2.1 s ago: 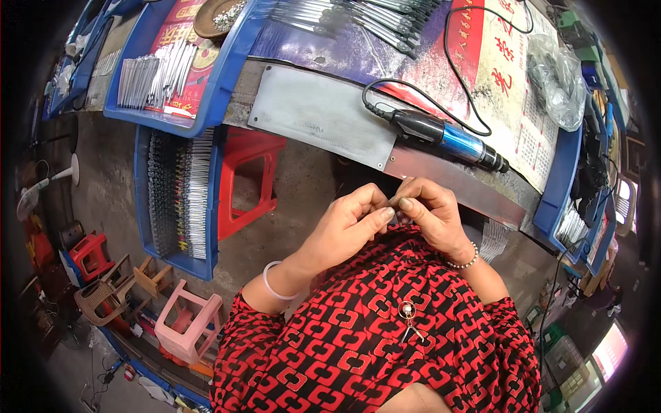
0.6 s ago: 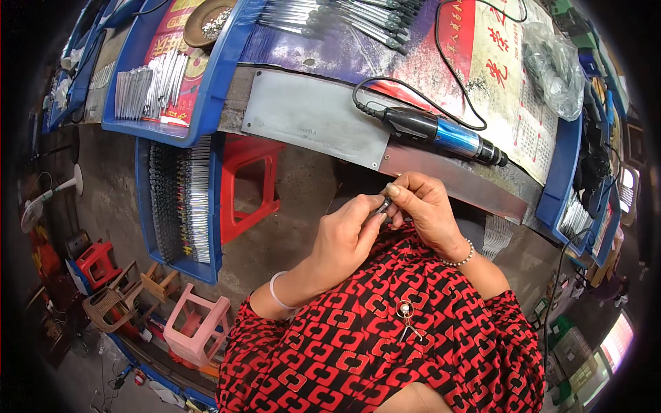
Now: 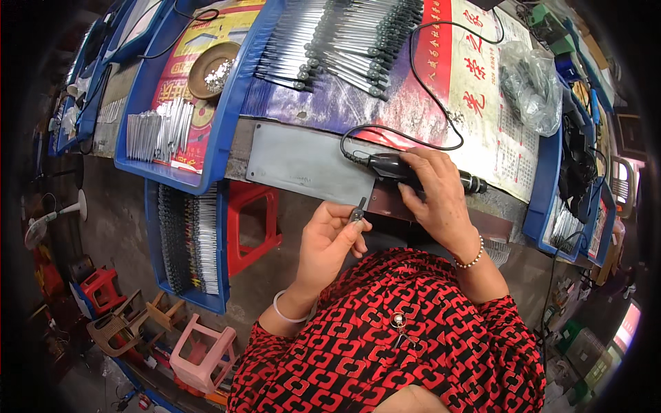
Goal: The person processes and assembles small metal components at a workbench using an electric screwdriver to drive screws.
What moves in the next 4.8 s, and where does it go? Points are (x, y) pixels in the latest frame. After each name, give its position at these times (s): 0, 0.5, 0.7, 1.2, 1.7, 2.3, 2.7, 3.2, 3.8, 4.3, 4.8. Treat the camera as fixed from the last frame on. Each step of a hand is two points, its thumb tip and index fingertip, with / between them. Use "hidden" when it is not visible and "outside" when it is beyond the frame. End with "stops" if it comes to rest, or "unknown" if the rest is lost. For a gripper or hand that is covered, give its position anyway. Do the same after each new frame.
blue and black electric screwdriver: (423, 172) (424, 174) (424, 175) (568, 214) (556, 253) (556, 251) (548, 247) (557, 235) (586, 220) (537, 177) (490, 176)
metal drawing compass with dark head: (356, 217) (370, 203) (376, 201) (406, 188) (436, 180) (437, 181) (438, 182) (441, 174) (440, 165) (420, 167) (449, 190)
left hand: (357, 223)/(356, 213) (371, 210)/(368, 202) (377, 208)/(374, 200) (409, 194)/(404, 185) (439, 188)/(433, 178) (441, 187)/(436, 179) (441, 188)/(436, 184) (443, 180)/(436, 177) (432, 176)/(434, 166) (428, 175)/(419, 165) (434, 198)/(445, 183)
right hand: (409, 186)/(410, 158) (405, 187)/(406, 156) (411, 186)/(417, 150) (573, 223)/(589, 164) (541, 285)/(590, 233) (531, 288)/(586, 228) (515, 276)/(560, 225) (537, 276)/(575, 206) (611, 213)/(600, 193) (533, 182)/(513, 149) (489, 181)/(463, 160)

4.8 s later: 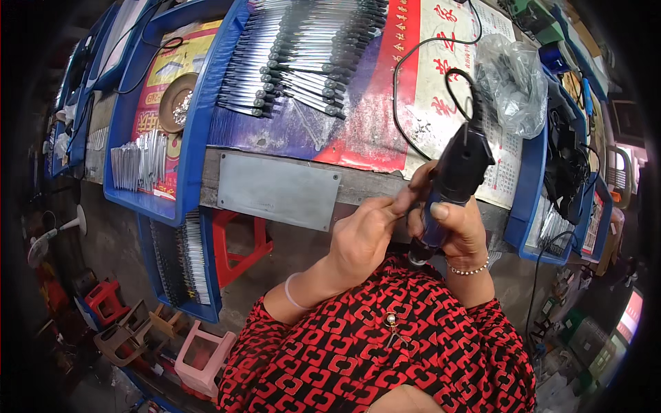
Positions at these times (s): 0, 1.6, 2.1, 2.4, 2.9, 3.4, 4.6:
blue and black electric screwdriver: (446, 196) (471, 208) (435, 242) (402, 226) (425, 237) (397, 301) (383, 293)
metal drawing compass with dark head: (405, 210) (369, 227) (353, 239) (355, 238) (361, 233) stops
left hand: (392, 217)/(398, 204) (369, 232)/(368, 219) (356, 240)/(353, 234) (355, 236)/(354, 232) (359, 236)/(371, 242) (363, 237)/(370, 248) (365, 241)/(366, 258)
right hand: (438, 208)/(418, 180) (524, 194)/(447, 166) (397, 266)/(407, 224) (373, 248)/(375, 217) (396, 257)/(404, 211) (376, 331)/(374, 300) (352, 314)/(361, 288)

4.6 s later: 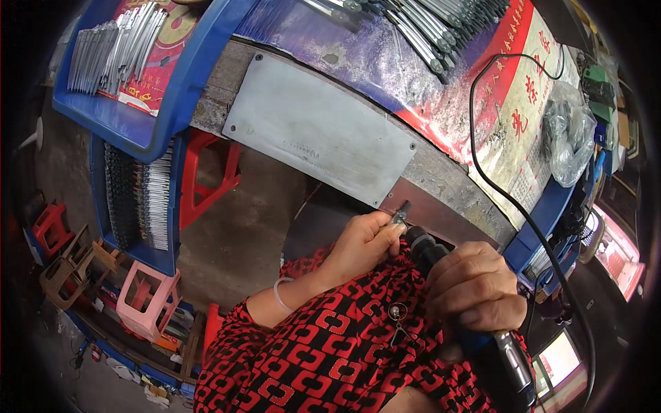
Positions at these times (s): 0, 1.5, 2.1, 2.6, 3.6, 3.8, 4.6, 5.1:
blue and black electric screwdriver: (477, 325) (465, 195) stops
metal drawing compass with dark head: (398, 218) (410, 220) (401, 233) (392, 243) (384, 256) (384, 257) (332, 240) (163, 224)
left hand: (400, 227)/(394, 247) (405, 233)/(412, 218) (394, 242)/(402, 230) (399, 249)/(410, 236) (380, 262)/(374, 251) (375, 258)/(373, 258) (331, 243)/(323, 237) (154, 221)/(156, 212)
right hand: (447, 349)/(461, 319) (389, 247)/(391, 251) (381, 257)/(377, 255) (382, 266)/(374, 266) (391, 258)/(390, 254) (395, 255)/(392, 253) (333, 231)/(345, 236) (317, 235)/(324, 233)

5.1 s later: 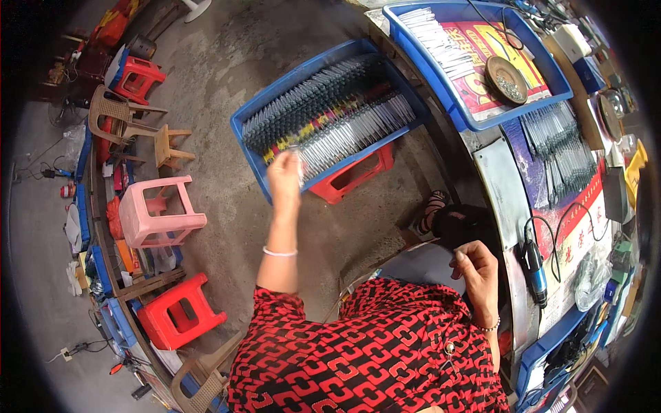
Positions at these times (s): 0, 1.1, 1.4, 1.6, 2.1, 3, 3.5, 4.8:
blue and black electric screwdriver: (535, 273) (535, 273) (535, 273) (535, 273) (535, 273) (533, 278) (566, 345) (586, 345)
left hand: (296, 155)/(301, 152) (306, 162)/(298, 160) (396, 247)/(391, 247) (384, 252)/(377, 252) (368, 209)/(359, 208) (382, 198)/(376, 192) (462, 250)/(468, 249) (536, 250)/(542, 242)
right hand: (459, 253)/(458, 257) (477, 301)/(477, 301) (450, 351)/(451, 349) (422, 354)/(423, 353) (409, 343)/(408, 342) (520, 286)/(541, 274) (542, 349)/(571, 326) (586, 335)/(592, 339)

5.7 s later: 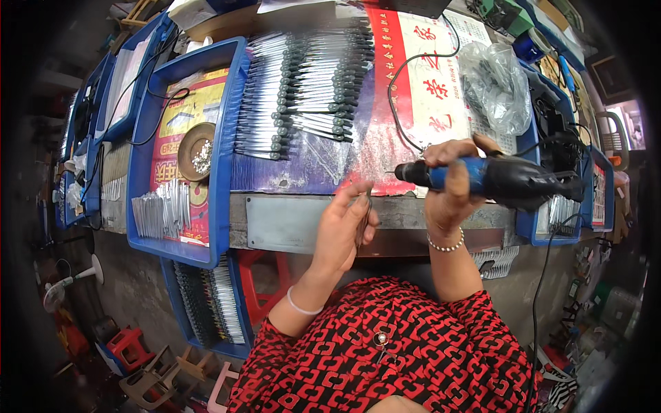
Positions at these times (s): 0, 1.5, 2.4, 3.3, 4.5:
blue and black electric screwdriver: (480, 177) (489, 169) (504, 286) (466, 268) (410, 242)
metal drawing compass with dark head: (367, 210) (358, 205) (383, 232) (372, 264) (380, 260)
left hand: (361, 195)/(371, 188) (346, 195)/(355, 201) (372, 220)/(389, 228) (374, 271)/(374, 262) (374, 256)/(385, 271)
right hand: (451, 162)/(480, 134) (482, 151)/(500, 110) (483, 336)/(534, 251) (418, 287)/(439, 244) (390, 264)/(390, 233)

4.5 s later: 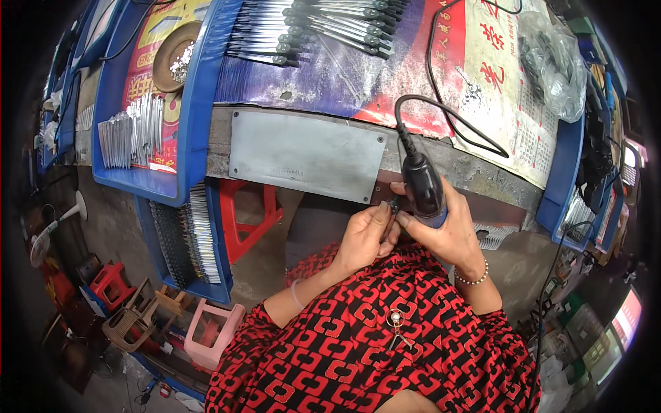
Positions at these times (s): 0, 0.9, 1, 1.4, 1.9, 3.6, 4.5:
blue and black electric screwdriver: (427, 196) (462, 307) (462, 305) (453, 302) (445, 290) (465, 284) (443, 155)
left hand: (386, 206)/(396, 227) (400, 217)/(409, 225) (401, 217)/(409, 227) (401, 217)/(405, 231) (403, 222)/(405, 235) (402, 221)/(406, 228) (387, 219)/(396, 212)
right hand: (406, 220)/(412, 182) (417, 330)/(464, 298) (417, 325)/(466, 293) (414, 331)/(455, 290) (411, 317)/(440, 279) (433, 308)/(467, 254) (383, 240)/(385, 237)

